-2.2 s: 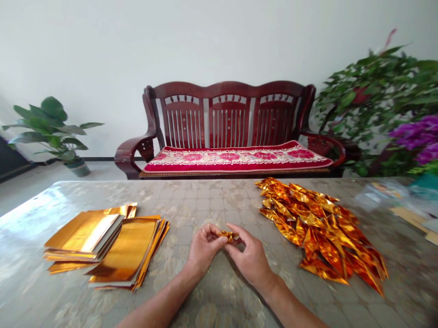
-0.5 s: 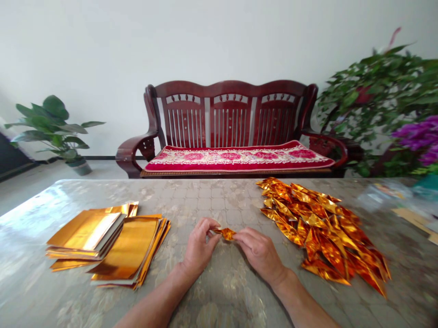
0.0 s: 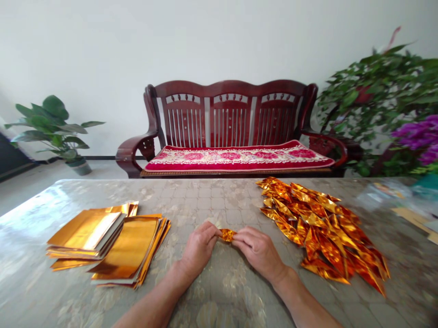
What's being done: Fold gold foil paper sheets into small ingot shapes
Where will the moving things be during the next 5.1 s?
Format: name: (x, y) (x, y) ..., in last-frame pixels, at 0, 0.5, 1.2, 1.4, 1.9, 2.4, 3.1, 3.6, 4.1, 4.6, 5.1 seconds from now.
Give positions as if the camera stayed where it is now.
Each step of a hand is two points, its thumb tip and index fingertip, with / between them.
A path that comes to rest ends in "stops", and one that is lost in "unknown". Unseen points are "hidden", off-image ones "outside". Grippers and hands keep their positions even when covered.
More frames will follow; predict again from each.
left hand: (216, 234)/(222, 238) (221, 234)/(224, 241) (216, 235)/(224, 232) (218, 234)/(224, 231) (216, 230)/(223, 227) (210, 232)/(222, 222) (219, 233)/(222, 236) stops
right hand: (235, 240)/(232, 240) (237, 236)/(233, 243) (238, 235)/(230, 236) (237, 235)/(230, 237) (244, 236)/(233, 233) (243, 232)/(235, 231) (241, 232)/(236, 233) (244, 230)/(241, 232) (241, 234)/(233, 236) stops

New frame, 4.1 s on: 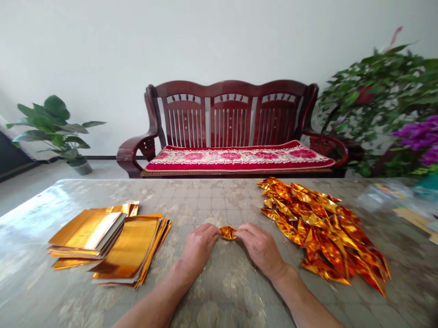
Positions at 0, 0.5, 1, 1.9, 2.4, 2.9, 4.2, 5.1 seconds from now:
folded gold foil ingot: (228, 233) (227, 232) (228, 230) (228, 230) (226, 227) (236, 219) (324, 187) (313, 191)
left hand: (218, 234)/(221, 237) (218, 233)/(221, 237) (223, 234)/(223, 237) (216, 232)/(219, 237) (214, 229)/(218, 225) (208, 226)/(210, 212) (213, 226)/(219, 226) (213, 228)/(220, 230)
right hand: (241, 235)/(234, 236) (240, 234)/(232, 235) (238, 234)/(232, 235) (244, 231)/(235, 233) (246, 231)/(235, 229) (252, 225)/(247, 224) (342, 193)/(339, 190) (329, 194)/(327, 192)

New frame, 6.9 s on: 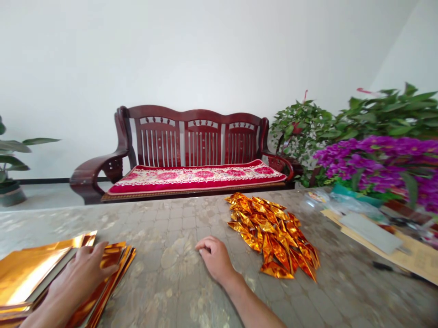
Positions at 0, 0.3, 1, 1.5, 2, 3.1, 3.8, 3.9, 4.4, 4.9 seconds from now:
gold foil sheet with white back: (103, 269) (103, 269) (59, 288) (154, 279) (181, 270) (189, 242) (190, 238) stops
left hand: (119, 259)/(109, 248) (105, 267)/(95, 257) (89, 265)/(88, 274) (174, 257)/(175, 268) (186, 247)/(185, 236) (179, 261)/(191, 253) (187, 255)/(186, 262) (187, 254)/(184, 262) (186, 252)/(182, 259) (185, 251)/(180, 260)
right hand: (204, 251)/(195, 251) (204, 251)/(195, 251) (202, 249)/(195, 251) (199, 263)/(190, 236) (203, 251)/(198, 255) (215, 253)/(202, 249) (206, 248)/(206, 256) (207, 247)/(209, 255) (208, 246)/(211, 253) (208, 246)/(212, 252)

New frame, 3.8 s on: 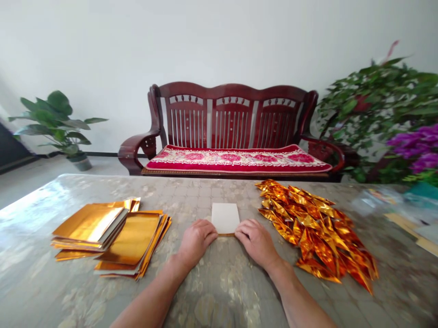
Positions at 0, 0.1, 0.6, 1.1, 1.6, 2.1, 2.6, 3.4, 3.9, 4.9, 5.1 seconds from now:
gold foil sheet with white back: (225, 220) (225, 220) (224, 218) (225, 219) (225, 220) (225, 220) (225, 220) (225, 220) (225, 220) (224, 213) (236, 218)
left hand: (217, 232)/(216, 238) (217, 232)/(214, 238) (216, 230)/(212, 235) (215, 229)/(210, 235) (214, 231)/(210, 236) (214, 232)/(209, 236) (213, 231)/(212, 226) (216, 246)/(219, 243) (212, 232)/(210, 233) (213, 222)/(216, 221) (221, 231)/(228, 225)
right hand: (236, 230)/(236, 238) (237, 230)/(238, 237) (238, 229)/(240, 235) (237, 229)/(242, 235) (237, 229)/(243, 236) (237, 230)/(243, 237) (237, 230)/(243, 235) (239, 230)/(241, 222) (242, 232)/(235, 238) (234, 232)/(230, 227) (231, 235)/(227, 221)

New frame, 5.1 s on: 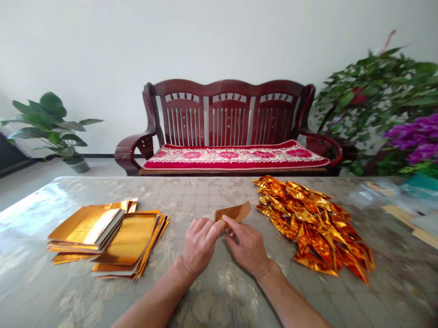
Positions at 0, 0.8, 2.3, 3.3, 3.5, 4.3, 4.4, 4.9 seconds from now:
gold foil sheet with white back: (233, 215) (224, 215) (225, 219) stops
left hand: (218, 229)/(225, 223) (218, 228)/(217, 231) (215, 225)/(209, 231) stops
right hand: (228, 232)/(224, 219) (235, 234)/(227, 228) (238, 227)/(239, 233) (239, 227)/(240, 232) (241, 227)/(241, 233) (240, 227)/(240, 232) stops

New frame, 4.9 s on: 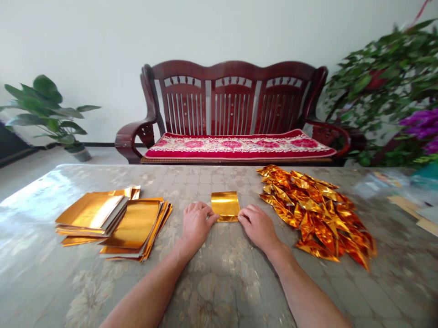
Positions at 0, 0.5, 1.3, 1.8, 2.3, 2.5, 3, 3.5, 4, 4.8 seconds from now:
left hand: (217, 215)/(212, 218) (216, 215)/(211, 219) (217, 214)/(210, 218) (216, 215)/(213, 209) (227, 229)/(229, 223) (222, 230)/(227, 220) (217, 227)/(218, 228) (219, 222)/(219, 223) (219, 216)/(218, 220) (231, 214)/(232, 217)
right hand: (241, 215)/(241, 220) (242, 215)/(242, 219) (243, 214)/(242, 219) (242, 215)/(243, 218) (235, 216)/(239, 208) (233, 216)/(238, 207) (244, 211)/(241, 211) (237, 215)/(236, 215) (237, 214)/(238, 217) (234, 214)/(227, 209)

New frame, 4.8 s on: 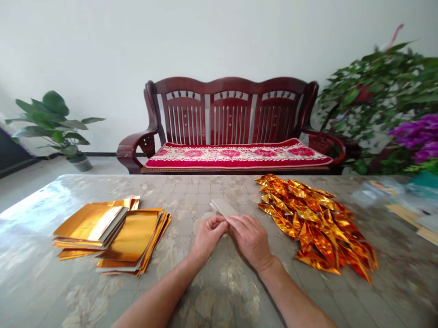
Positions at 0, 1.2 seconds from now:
gold foil sheet with white back: (224, 210) (225, 219)
left hand: (230, 224)/(230, 227) (216, 224)/(214, 229)
right hand: (232, 225)/(226, 219) (235, 224)/(236, 228)

